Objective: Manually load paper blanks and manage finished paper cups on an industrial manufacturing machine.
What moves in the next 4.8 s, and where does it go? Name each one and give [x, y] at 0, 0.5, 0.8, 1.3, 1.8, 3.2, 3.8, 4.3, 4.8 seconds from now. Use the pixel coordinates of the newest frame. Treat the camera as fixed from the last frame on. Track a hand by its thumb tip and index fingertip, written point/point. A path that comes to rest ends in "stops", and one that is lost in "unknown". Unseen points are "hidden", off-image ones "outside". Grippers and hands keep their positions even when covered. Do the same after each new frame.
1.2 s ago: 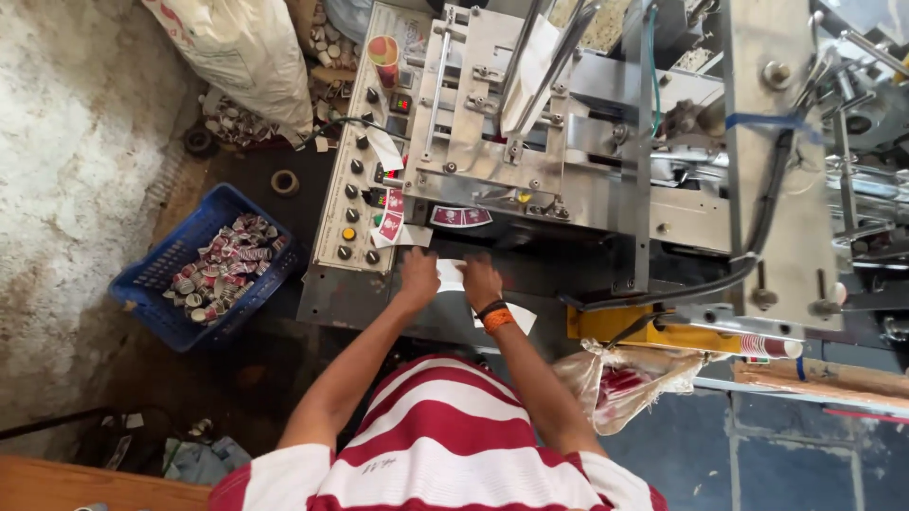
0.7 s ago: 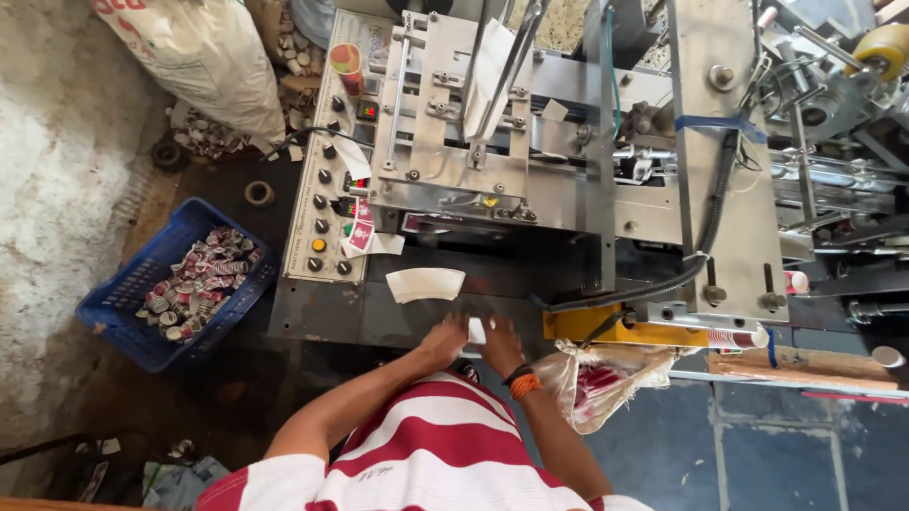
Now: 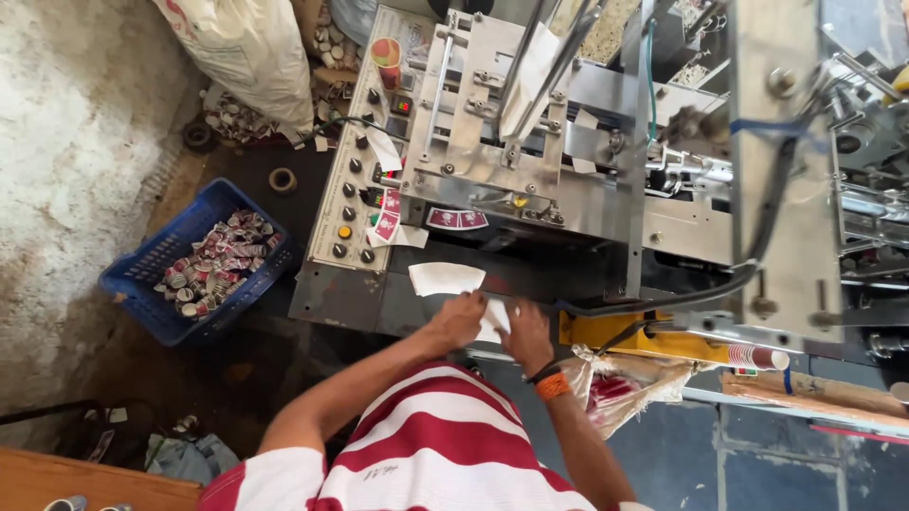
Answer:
stack of white paper cup blanks: [446, 278] [446, 278] [446, 278] [446, 278] [446, 278] [446, 278] [450, 286] [465, 305] [473, 312]
small stack of white paper cup blanks: [490, 332] [490, 332] [490, 332] [490, 332] [478, 330] [477, 198] hidden hidden hidden
small stack of white paper cup blanks: [496, 312] [472, 161] [472, 175] [450, 266] hidden hidden hidden hidden hidden
left hand: [474, 321]/[480, 303] [444, 160]/[448, 145] [446, 177]/[449, 167] [438, 266]/[437, 254] [452, 316]/[462, 297] [464, 210]/[463, 200] [437, 275]/[432, 269] [457, 329]/[447, 299] [457, 335]/[445, 280]
right hand: [498, 329]/[503, 301] [486, 180]/[487, 145] [489, 189]/[487, 171] [457, 261]/[461, 250] [478, 339]/[492, 300] [504, 216]/[501, 204] [463, 280]/[465, 267] [457, 321]/[471, 281] [465, 337]/[500, 296]

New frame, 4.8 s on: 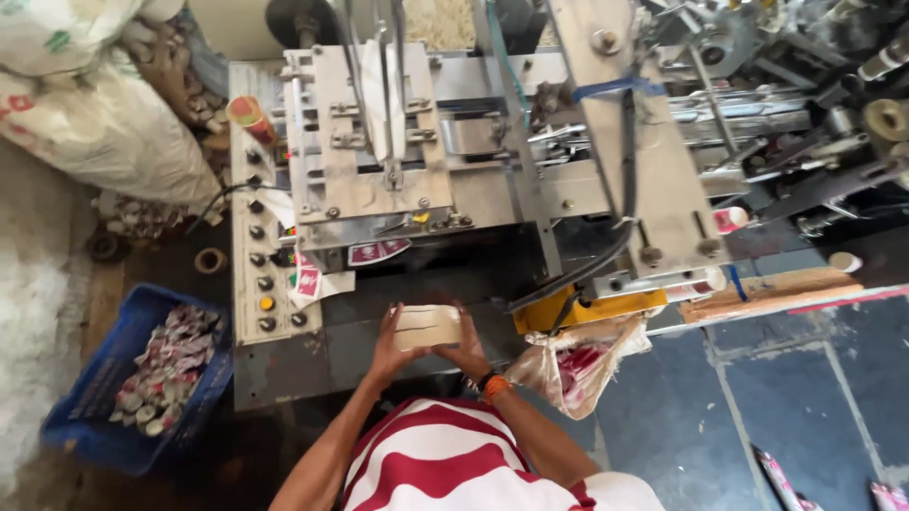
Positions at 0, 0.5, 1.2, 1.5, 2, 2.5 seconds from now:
stack of white paper cup blanks: [428, 326] [433, 329] [434, 324] [429, 327] [410, 127] [379, 44]
left hand: [428, 353]/[399, 305] [432, 344]/[398, 305] [433, 348]/[402, 311] [426, 343]/[402, 309] [404, 161]/[362, 121] [382, 49]/[379, 95]
right hand: [434, 353]/[454, 302] [436, 348]/[469, 302] [437, 348]/[471, 305] [440, 342]/[466, 304] [437, 134]/[460, 68] [381, 12]/[383, 14]

